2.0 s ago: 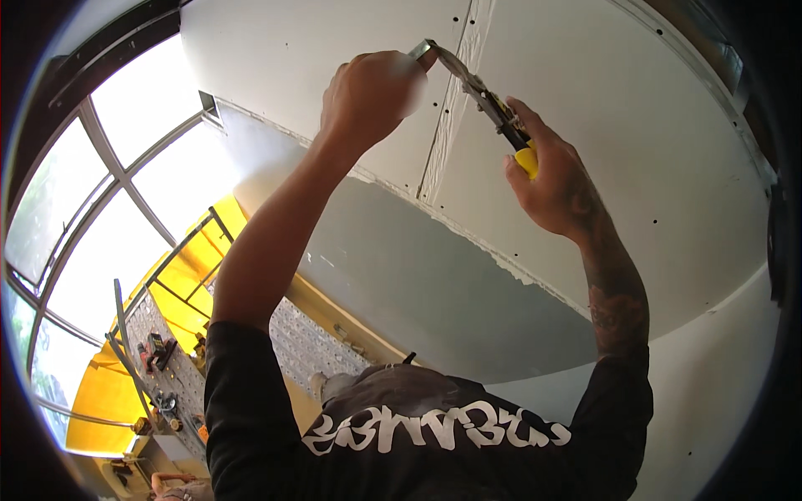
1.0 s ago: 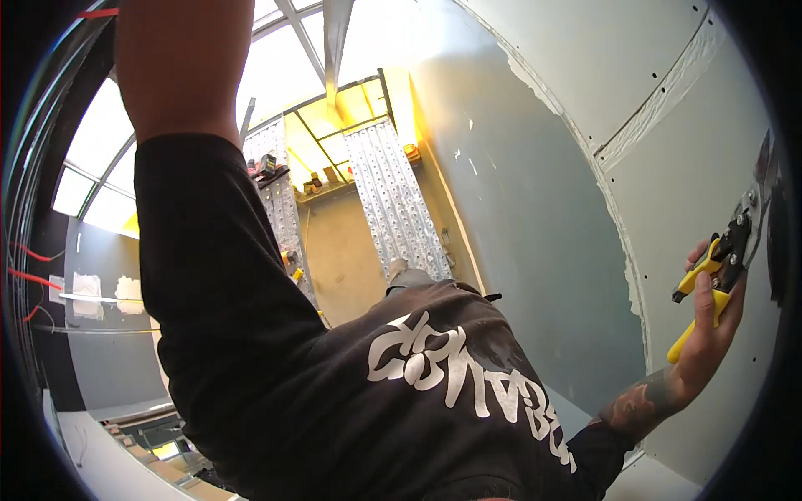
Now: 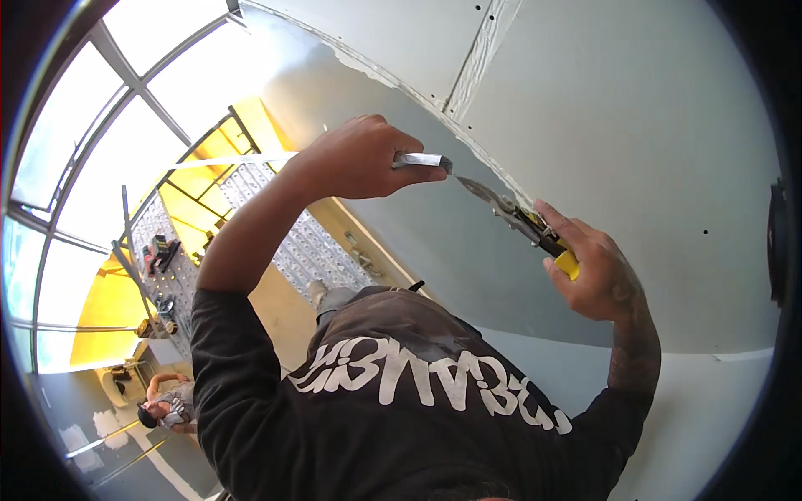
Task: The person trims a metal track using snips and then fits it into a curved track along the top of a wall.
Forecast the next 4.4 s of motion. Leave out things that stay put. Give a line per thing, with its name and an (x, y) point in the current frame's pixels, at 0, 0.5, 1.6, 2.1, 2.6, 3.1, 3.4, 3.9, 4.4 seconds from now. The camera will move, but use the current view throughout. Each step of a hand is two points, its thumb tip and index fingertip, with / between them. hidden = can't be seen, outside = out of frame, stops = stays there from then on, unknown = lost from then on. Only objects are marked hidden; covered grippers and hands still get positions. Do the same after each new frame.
yellow-handled tin snips: (526, 224) (537, 228) (495, 273) (490, 280) (488, 280) (482, 272) (470, 274) (427, 287) (386, 295)
long silver metal track: (288, 158) (290, 173) (277, 198) (279, 199) (271, 202) (267, 198) (263, 204) (236, 239) (233, 273)
left hand: (432, 178)/(407, 169) (413, 206)/(413, 188) (401, 248)/(378, 244) (400, 247)/(379, 242) (396, 252)/(374, 249) (401, 249)/(376, 245) (375, 266)/(365, 256) (340, 314)/(329, 307) (286, 323)/(259, 292)
right hand: (556, 261)/(545, 197) (563, 256)/(552, 199) (522, 282)/(504, 236) (516, 292)/(503, 245) (515, 284)/(499, 243) (505, 283)/(497, 242) (493, 281)/(483, 242) (441, 259)/(418, 252) (395, 266)/(367, 273)

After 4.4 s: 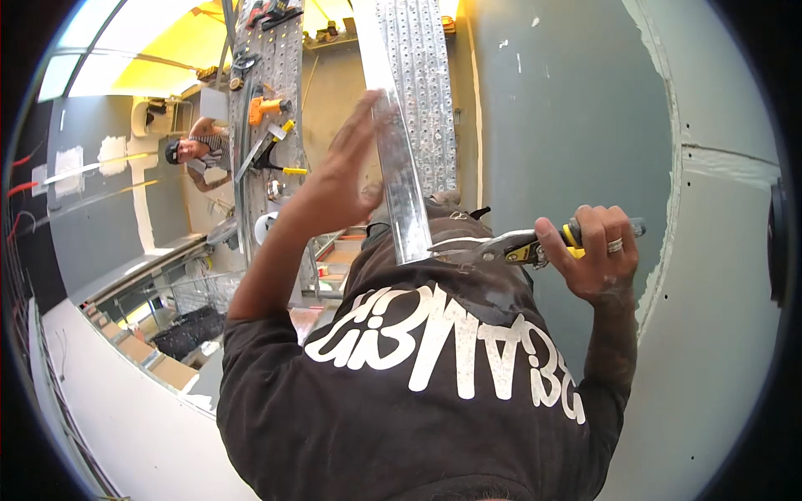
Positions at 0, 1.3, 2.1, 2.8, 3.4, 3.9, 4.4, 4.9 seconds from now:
yellow-handled tin snips: (529, 248) (441, 287) (420, 280) (407, 274) (405, 276) (406, 277) (423, 275) (415, 265)
long silver metal track: (377, 75) (333, 152) (317, 152) (313, 152) (312, 150) (328, 146) (350, 128) (342, 130)
left hand: (393, 173)/(394, 119) (350, 191)/(372, 190) (338, 201)/(358, 199) (335, 204)/(355, 201) (339, 202)/(355, 201) (357, 203)/(368, 202) (378, 213)/(375, 207) (369, 204)/(378, 206)
right hand: (557, 229)/(539, 216) (463, 307)/(452, 296) (440, 296)/(440, 289) (428, 287)/(410, 276) (429, 290)/(402, 275) (428, 291)/(408, 276) (441, 289)/(434, 272) (437, 286)/(428, 274)

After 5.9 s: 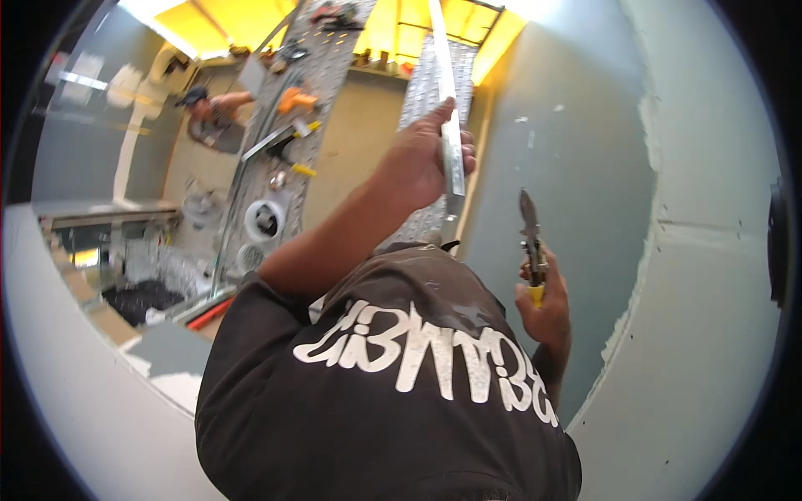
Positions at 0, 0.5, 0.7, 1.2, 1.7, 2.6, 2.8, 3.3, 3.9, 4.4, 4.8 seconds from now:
yellow-handled tin snips: (534, 258) (535, 302) (534, 311) (541, 316) (540, 322) (513, 271) (523, 273) (523, 301) (513, 274) (518, 258) (519, 256)
long silver metal track: (444, 63) (526, 89) (528, 98) (524, 97) (525, 103) (532, 97) (532, 85) (532, 100) (542, 114) (558, 98) (548, 98)
left hand: (446, 101)/(462, 128) (553, 136)/(542, 145) (553, 149)/(543, 156) (553, 155)/(545, 161) (553, 164)/(544, 171) (553, 138)/(543, 150) (554, 132)/(542, 143) (551, 150)/(538, 157) (560, 151)/(548, 160) (575, 145)/(564, 153) (555, 126)/(548, 139)
right hand: (526, 289)/(537, 243) (523, 335)/(540, 298) (520, 343)/(536, 308) (526, 348)/(540, 316) (528, 354)/(537, 328) (503, 282)/(515, 252) (512, 296)/(525, 258) (517, 333)/(521, 298) (503, 294)/(504, 266) (507, 278)/(517, 242) (508, 275)/(523, 236)

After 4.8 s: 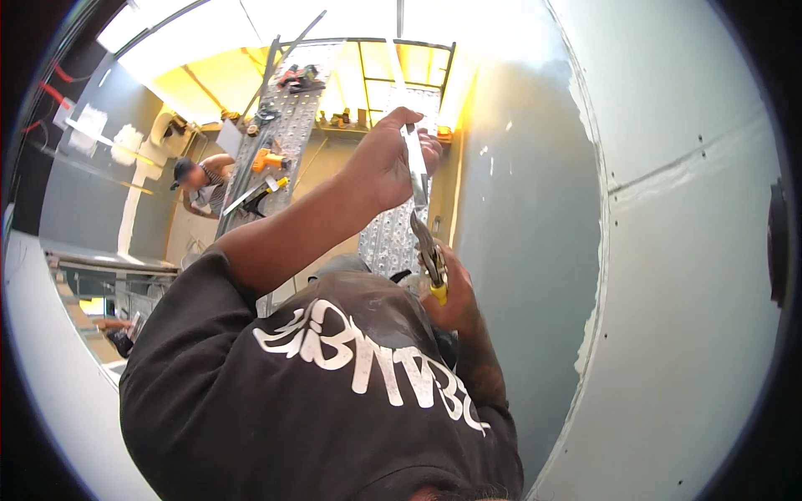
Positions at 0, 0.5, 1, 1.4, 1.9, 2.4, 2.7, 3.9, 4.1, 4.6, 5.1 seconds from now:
yellow-handled tin snips: (434, 263) (409, 268) (387, 254) (366, 242) (307, 225) (340, 172) (362, 166) (308, 122) (305, 135) (292, 127) (289, 130)
long silver metal track: (401, 90) (361, 92) (317, 103) (297, 108) (271, 111) (267, 111) (274, 121) (356, 140) (370, 153) (359, 129) (300, 114)
left hand: (418, 114)/(415, 129) (348, 115)/(380, 125) (308, 139)/(340, 148) (287, 146)/(314, 154) (260, 151)/(278, 152) (257, 173)/(275, 180) (258, 205)/(269, 213) (300, 295)/(300, 295) (314, 297)/(310, 295) (306, 287)/(302, 283) (247, 244)/(237, 245)
right hand: (426, 286)/(432, 240) (411, 294)/(416, 242) (406, 291)/(400, 231) (402, 269)/(376, 204) (362, 226)/(314, 174) (390, 194)/(333, 128) (394, 189)/(367, 133) (293, 130)/(304, 130) (291, 134)/(309, 136) (288, 133)/(291, 127) (309, 120)/(291, 104)

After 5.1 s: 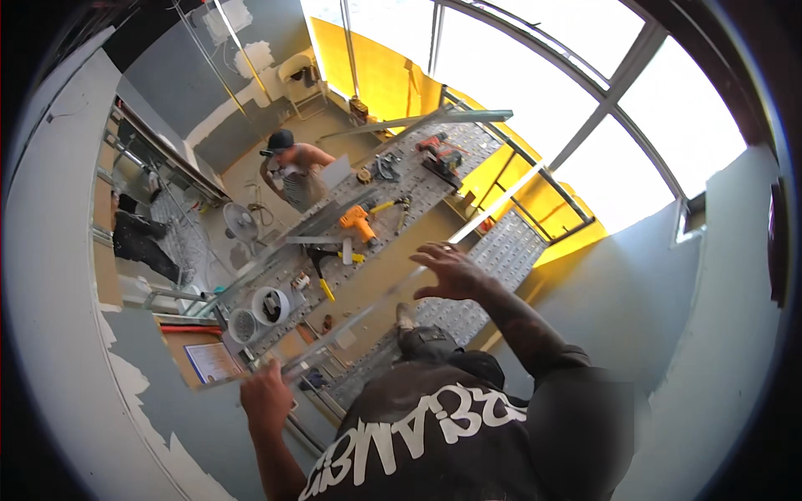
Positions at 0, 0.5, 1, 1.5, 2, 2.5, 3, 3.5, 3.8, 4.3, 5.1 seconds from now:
long silver metal track: (414, 274) (395, 313) (538, 93) (691, 297) (619, 309) (589, 308) (590, 364) (623, 313) (637, 302) (633, 346) (628, 321)
left hand: (288, 379)/(278, 371) (309, 417)/(287, 392) (453, 387)/(458, 356) (576, 283)/(580, 276) (574, 229)/(571, 256) (580, 250)/(584, 260) (621, 290)/(623, 301) (630, 306)/(623, 327) (617, 317)/(606, 335) (593, 352)/(581, 364) (586, 331)/(574, 343)
right hand: (417, 296)/(412, 255) (383, 319)/(363, 300) (536, 155)/(534, 126) (698, 293)/(719, 276) (662, 422)/(679, 416) outside outside outside (542, 447)/(546, 453) (634, 395)/(651, 387) (619, 389)/(633, 387)

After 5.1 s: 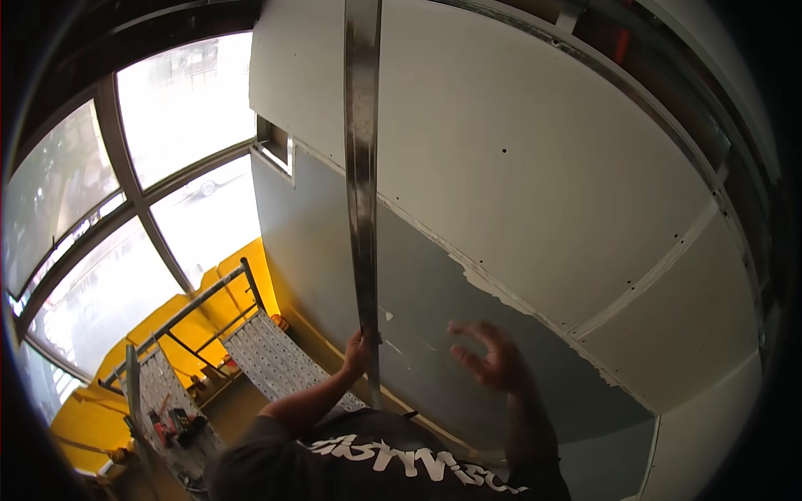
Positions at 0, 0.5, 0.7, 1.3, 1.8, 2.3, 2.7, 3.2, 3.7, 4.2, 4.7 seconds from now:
long silver metal track: (365, 269) (286, 250) (272, 245) (409, 245) (542, 384) (516, 437) (486, 422) (412, 283) (485, 101) (467, 59) (465, 58)
left hand: (368, 325)/(378, 335) (298, 282)/(318, 294) (294, 273)/(306, 283) (380, 332)/(383, 332) (449, 383)/(446, 383) (414, 399)/(430, 378) (389, 352)/(389, 338) (433, 309)/(436, 292) (463, 97)/(492, 83) (396, 39)/(432, 7) (392, 37)/(425, 7)
right hand: (459, 353)/(459, 330) (505, 382)/(506, 367) (478, 390)/(480, 381) (453, 380)/(458, 366) (506, 390)/(508, 373) (537, 453)/(540, 439) (540, 463)/(548, 462) (574, 471)/(591, 460) (666, 379)/(686, 359) (665, 324)/(689, 270) (669, 314)/(686, 257)

